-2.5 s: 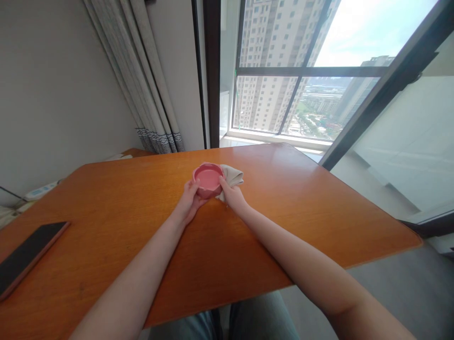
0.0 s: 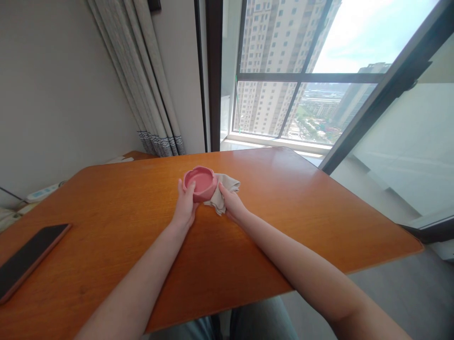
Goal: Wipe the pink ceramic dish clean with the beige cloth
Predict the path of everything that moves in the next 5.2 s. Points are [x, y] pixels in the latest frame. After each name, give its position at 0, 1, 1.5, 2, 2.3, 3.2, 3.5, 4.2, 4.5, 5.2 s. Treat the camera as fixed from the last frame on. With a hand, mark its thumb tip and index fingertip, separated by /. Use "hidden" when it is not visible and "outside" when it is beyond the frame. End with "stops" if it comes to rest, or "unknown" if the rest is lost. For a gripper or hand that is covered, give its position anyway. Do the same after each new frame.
pink ceramic dish: [200, 183] [206, 189] [205, 183] [244, 177] [262, 175] stops
beige cloth: [224, 191] [230, 186] [216, 212] [215, 206] [213, 205] [212, 202] [199, 193] [217, 196] [211, 197] [206, 197]
left hand: [197, 181]/[190, 175] [195, 184]/[199, 183] [200, 184]/[202, 178] [218, 201]/[217, 193] [223, 209]/[219, 210] [219, 211]/[219, 211] [193, 187]/[189, 183] [195, 190]/[198, 185] [202, 198]/[200, 190] [181, 194]/[177, 187]
right hand: [219, 181]/[216, 180] [222, 180]/[221, 182] [228, 175]/[226, 171] unknown

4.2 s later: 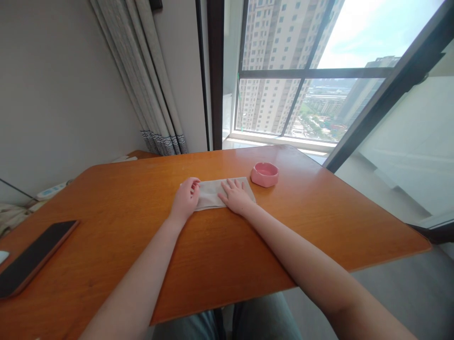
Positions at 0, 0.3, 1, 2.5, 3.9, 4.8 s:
beige cloth: [219, 194] [213, 195] [208, 195] [202, 197] [293, 202] [293, 202]
left hand: [198, 188]/[200, 183] [204, 196]/[202, 188] [184, 192]/[179, 185] [216, 203]/[220, 200] [216, 200]/[214, 204] [213, 207]/[219, 206]
right hand: [220, 193]/[223, 184] [216, 200]/[220, 187] [223, 191]/[231, 181] [224, 193]/[220, 191] [224, 203]/[219, 182] [212, 203]/[201, 198]

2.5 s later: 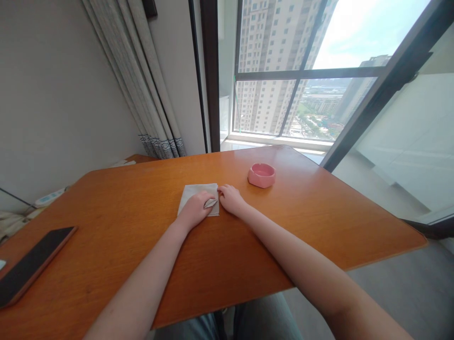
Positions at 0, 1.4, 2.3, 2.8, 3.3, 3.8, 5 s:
pink ceramic dish: [262, 175] [262, 175] [262, 175] [262, 175] [255, 172] [199, 190] [122, 196]
beige cloth: [199, 199] [289, 202] [289, 202] [289, 202] [289, 202] [271, 203] [269, 205]
left hand: [214, 205]/[218, 202] [213, 202]/[212, 206] [211, 209]/[217, 208] [213, 205]/[216, 207] [213, 203]/[217, 202] [201, 205]/[198, 201] [159, 188]/[156, 179]
right hand: [222, 195]/[217, 193] [221, 204]/[216, 184] [209, 205]/[199, 200] [240, 181]/[242, 168] [249, 178]/[251, 177] [203, 206]/[200, 197] [255, 197]/[257, 195]

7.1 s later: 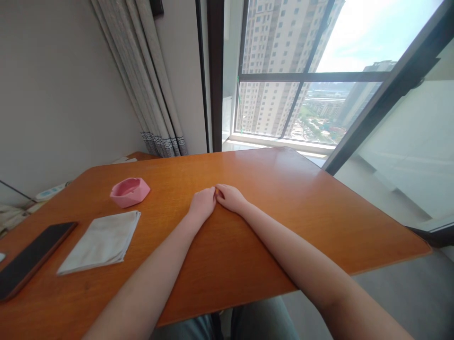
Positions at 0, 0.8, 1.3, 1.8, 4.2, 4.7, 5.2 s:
pink ceramic dish: [130, 192] [130, 192] [133, 189] [218, 194] hidden [203, 182] [202, 182]
beige cloth: [101, 241] [101, 241] [101, 241] [101, 241] [220, 189] [213, 186] [214, 190]
left hand: [214, 195]/[215, 196] [165, 174]/[166, 171] [149, 191]/[142, 193] [226, 210]/[222, 207] unknown
right hand: [218, 194]/[215, 193] [219, 195]/[214, 195] [224, 186]/[218, 186] [225, 179]/[222, 177] [217, 200]/[218, 202] [211, 198]/[209, 199] [212, 194]/[212, 199]

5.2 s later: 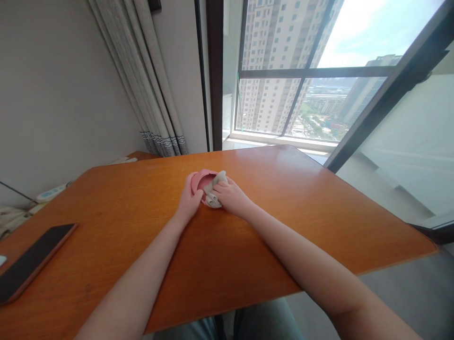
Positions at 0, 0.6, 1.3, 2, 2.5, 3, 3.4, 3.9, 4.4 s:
left hand: [200, 191]/[198, 175] [199, 188]/[194, 179] [202, 189]/[198, 181] [203, 189]/[198, 178] [204, 189]/[198, 185] [207, 188]/[201, 185] [206, 187]/[198, 177] [203, 189]/[200, 185] [204, 190]/[193, 173]

